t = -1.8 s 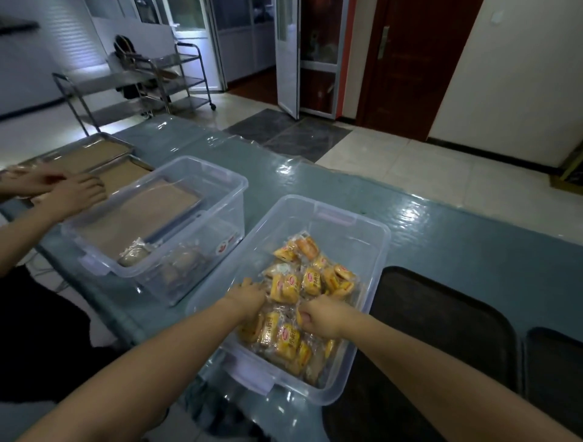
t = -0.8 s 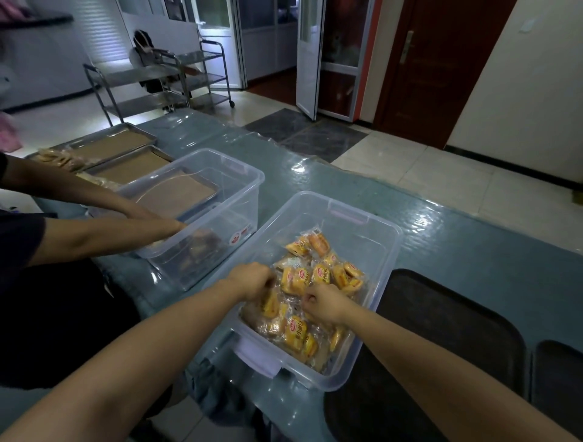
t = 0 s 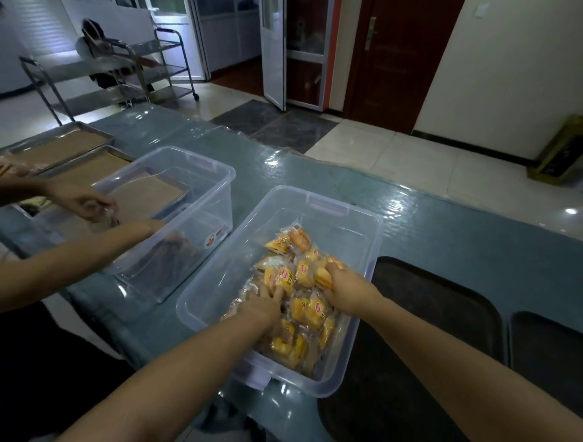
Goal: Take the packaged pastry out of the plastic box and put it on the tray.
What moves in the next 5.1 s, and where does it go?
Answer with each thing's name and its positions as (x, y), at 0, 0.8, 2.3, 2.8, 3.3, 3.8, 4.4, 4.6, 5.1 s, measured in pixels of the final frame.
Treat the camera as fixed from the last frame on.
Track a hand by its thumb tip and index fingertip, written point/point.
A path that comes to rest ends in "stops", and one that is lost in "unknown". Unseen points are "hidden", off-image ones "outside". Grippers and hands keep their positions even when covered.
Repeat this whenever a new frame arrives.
yellow wrapped pastries: (276, 305) (263, 318) outside outside outside outside outside stops
yellow wrapped pastries: (325, 276) (318, 309) outside outside outside outside outside stops
left hand: (289, 339)/(281, 284) (256, 320)/(257, 297) outside outside outside outside outside outside outside/(541, 402)
right hand: (321, 286)/(323, 272) (323, 325)/(316, 315) outside outside outside outside outside outside outside

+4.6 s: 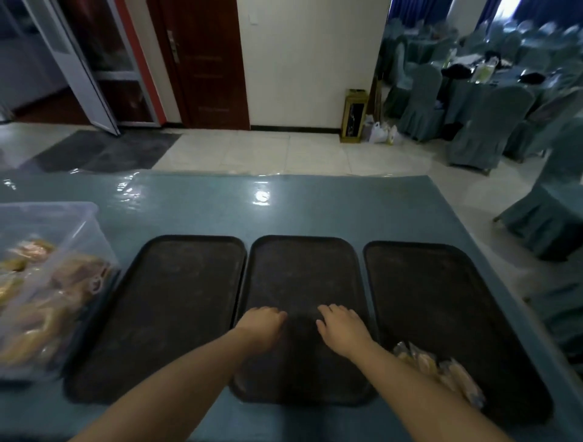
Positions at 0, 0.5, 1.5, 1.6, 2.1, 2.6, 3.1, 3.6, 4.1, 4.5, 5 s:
left hand: (282, 326)/(278, 324) (168, 274)/(161, 285) outside outside/(2, 266) outside/(13, 267) outside outside/(3, 256) outside (24, 275)/(17, 272) (25, 275)/(33, 268) (7, 257)/(15, 252)
right hand: (318, 318)/(320, 309) (194, 283)/(201, 285) outside outside (12, 318)/(11, 298) outside (0, 249)/(11, 246) (11, 253)/(7, 248) (11, 228)/(21, 221) (9, 233)/(20, 225) (6, 224)/(15, 215)

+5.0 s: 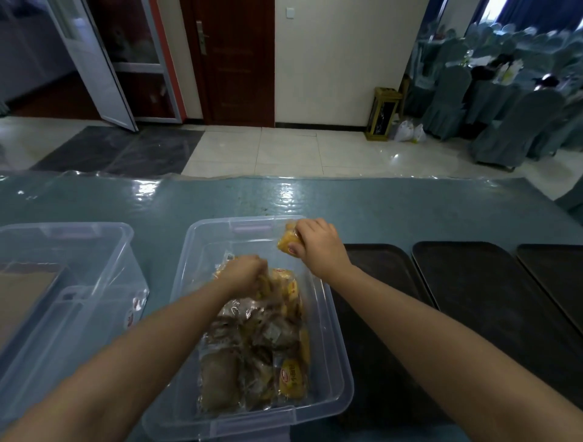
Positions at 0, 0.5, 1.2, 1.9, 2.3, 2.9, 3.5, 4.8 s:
yellow wrapped pastries: (261, 283) (365, 214) (534, 287) outside outside outside outside hidden
yellow wrapped pastries: (291, 240) (410, 221) (575, 309) outside outside outside outside hidden
left hand: (257, 280)/(261, 275) (338, 219)/(335, 211) (498, 292)/(494, 280) outside outside outside outside (483, 313)/(476, 321)
right hand: (291, 246)/(298, 237) (397, 227)/(402, 211) (555, 326)/(557, 307) outside outside outside outside (508, 301)/(521, 310)

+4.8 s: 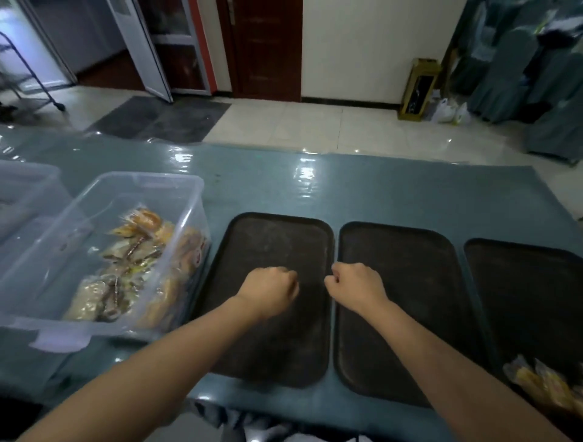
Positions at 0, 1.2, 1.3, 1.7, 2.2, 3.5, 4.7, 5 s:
orange-yellow wrapped pastries: (139, 221) (104, 209) (110, 209) (131, 214) (141, 219) (130, 212) (205, 156) (287, 209)
yellow wrapped pastries: (165, 233) (129, 223) (132, 223) (151, 226) (166, 231) (157, 230) (236, 176) (317, 236)
left hand: (297, 282)/(289, 289) (101, 241)/(120, 213) (105, 240)/(126, 210) (133, 232)/(150, 211) (133, 224)/(147, 218) (126, 217)/(124, 210) (192, 159)/(188, 154) (281, 214)/(274, 206)
right hand: (332, 276)/(341, 287) (137, 236)/(139, 233) (138, 241)/(137, 234) (156, 246)/(160, 220) (164, 245)/(170, 234) (152, 242)/(172, 226) (229, 182)/(239, 177) (316, 247)/(324, 233)

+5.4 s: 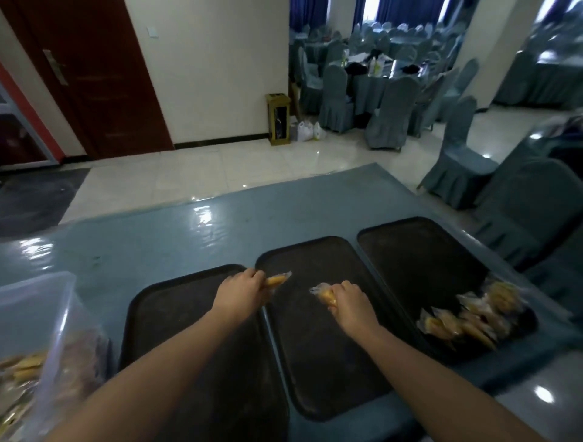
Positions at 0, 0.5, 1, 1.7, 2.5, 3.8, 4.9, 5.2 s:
orange-yellow wrapped pastries: (274, 282) (378, 274) (416, 289) stops
yellow wrapped pastries: (325, 293) (418, 284) (445, 275) (447, 288) stops
yellow wrapped pastry: hidden hidden hidden hidden hidden (43, 340) (39, 347) (30, 347)
left hand: (275, 288)/(264, 280) (390, 274)/(379, 269) (425, 277)/(418, 280) (369, 292)/(363, 296) (215, 302)/(208, 319) (3, 358)/(11, 350) outside outside
right hand: (328, 307)/(328, 289) (430, 288)/(426, 277) (454, 278)/(449, 264) (404, 284)/(408, 289) (250, 284)/(262, 291) (51, 345)/(59, 331) (50, 353)/(54, 341) (47, 343)/(52, 334)

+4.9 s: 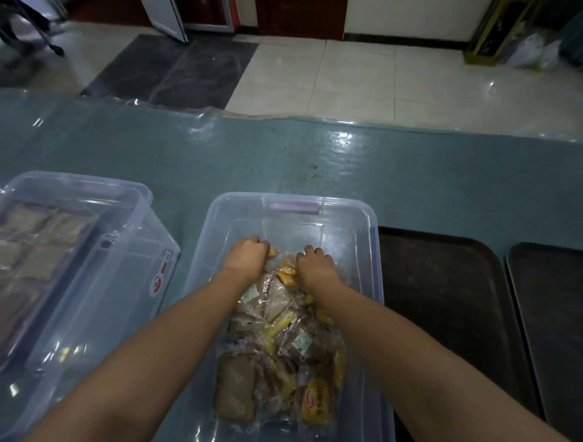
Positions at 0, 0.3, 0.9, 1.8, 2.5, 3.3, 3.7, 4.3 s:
yellow wrapped pastry: (270, 252) (272, 251) (294, 262) (294, 268) (294, 261) (385, 232) (553, 294) outside
yellow wrapped pastry: (293, 260) (294, 260) (312, 245) (321, 243) (312, 255) (472, 227) outside outside
left hand: (261, 260)/(263, 252) (265, 262)/(265, 251) (298, 284)/(294, 263) (287, 274)/(291, 257) (290, 267)/(292, 257) (375, 249)/(378, 231) (551, 308)/(537, 291) outside
right hand: (305, 272)/(303, 258) (310, 265)/(309, 254) (333, 244)/(328, 238) (344, 248)/(344, 245) (333, 257)/(329, 244) (505, 241)/(496, 230) outside outside

